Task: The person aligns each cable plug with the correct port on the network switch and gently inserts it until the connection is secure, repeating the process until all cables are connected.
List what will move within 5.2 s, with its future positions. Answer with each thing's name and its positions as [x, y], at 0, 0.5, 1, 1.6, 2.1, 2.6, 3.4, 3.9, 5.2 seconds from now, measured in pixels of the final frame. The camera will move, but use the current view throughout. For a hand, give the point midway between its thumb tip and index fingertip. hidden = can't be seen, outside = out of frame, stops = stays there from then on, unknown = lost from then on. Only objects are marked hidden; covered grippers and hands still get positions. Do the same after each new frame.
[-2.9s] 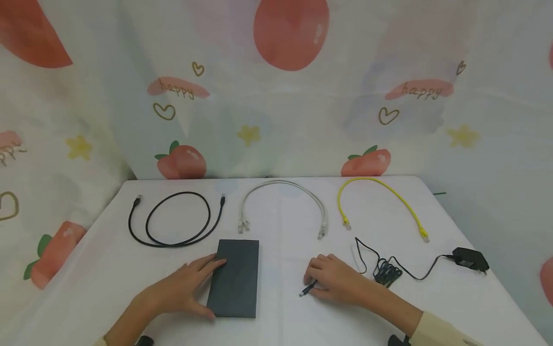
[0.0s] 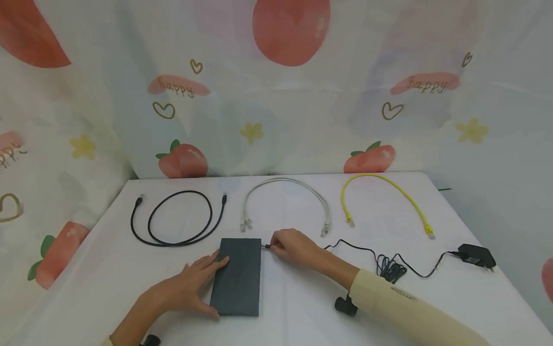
right hand: [281, 247] [279, 247] [279, 246] [276, 245] [276, 246] [282, 242] [306, 231] [326, 219] [384, 210]

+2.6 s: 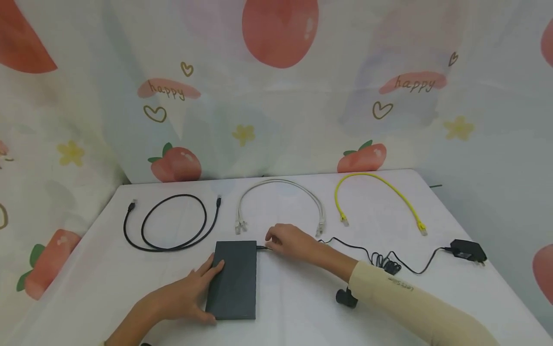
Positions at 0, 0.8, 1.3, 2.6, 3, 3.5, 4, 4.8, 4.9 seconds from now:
black power adapter with cord: [386, 264] [386, 275] stops
right hand: [277, 243] [301, 231] [320, 219] [377, 209] [393, 208] [411, 211] [425, 223] [425, 230] [425, 230]

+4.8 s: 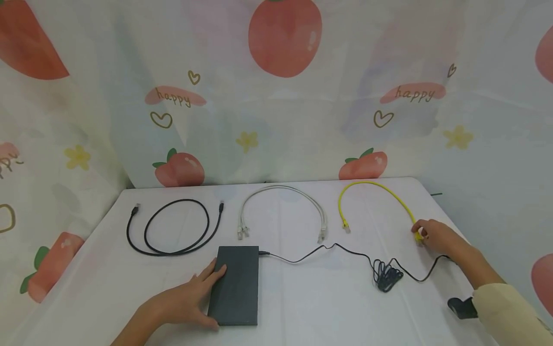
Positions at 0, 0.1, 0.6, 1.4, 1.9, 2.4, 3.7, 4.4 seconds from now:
yellow network cable: [382, 185] [383, 185] [394, 192] [423, 218] [429, 227] [424, 233] [419, 245] [411, 254]
right hand: [426, 237] [427, 237] [421, 247] [394, 254] [384, 252] [372, 255] [351, 273] [334, 287]

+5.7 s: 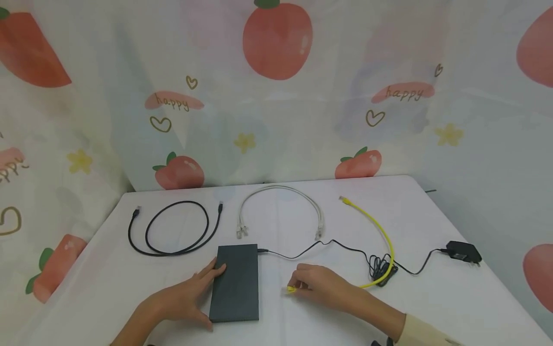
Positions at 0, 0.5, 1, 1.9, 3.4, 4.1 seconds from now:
yellow network cable: [392, 254] [387, 254] [384, 255] [374, 258] [369, 260] [368, 259]
right hand: [302, 291] [296, 290] [292, 296] [281, 298] [275, 303] [276, 302]

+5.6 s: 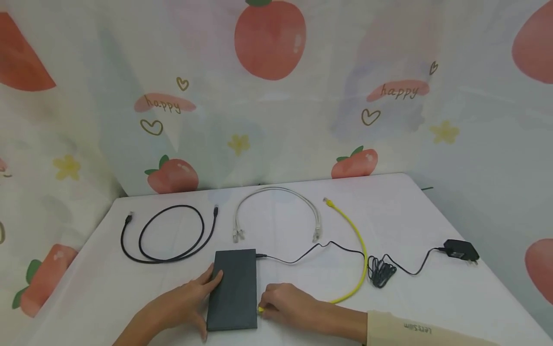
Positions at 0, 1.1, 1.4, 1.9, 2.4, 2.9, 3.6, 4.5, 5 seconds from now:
right hand: [272, 312] [317, 226] [330, 218] [331, 222] [328, 227] [324, 225] [319, 229] [318, 215] [327, 188]

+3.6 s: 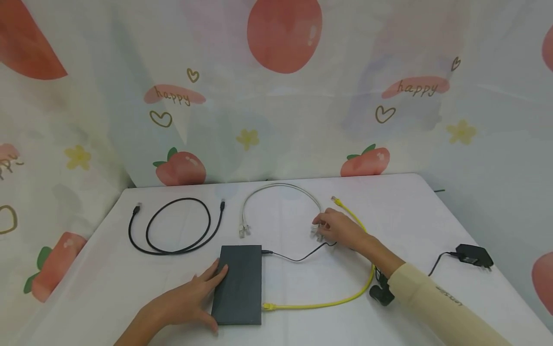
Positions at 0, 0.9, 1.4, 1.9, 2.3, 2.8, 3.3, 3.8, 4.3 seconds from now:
gray network cable: [284, 184] [282, 184] [281, 184] [284, 184] [295, 181] [273, 182] stops
right hand: [326, 228] [326, 214] [337, 187] [347, 184] [361, 182] [332, 193] [333, 185] [327, 189] [326, 192]

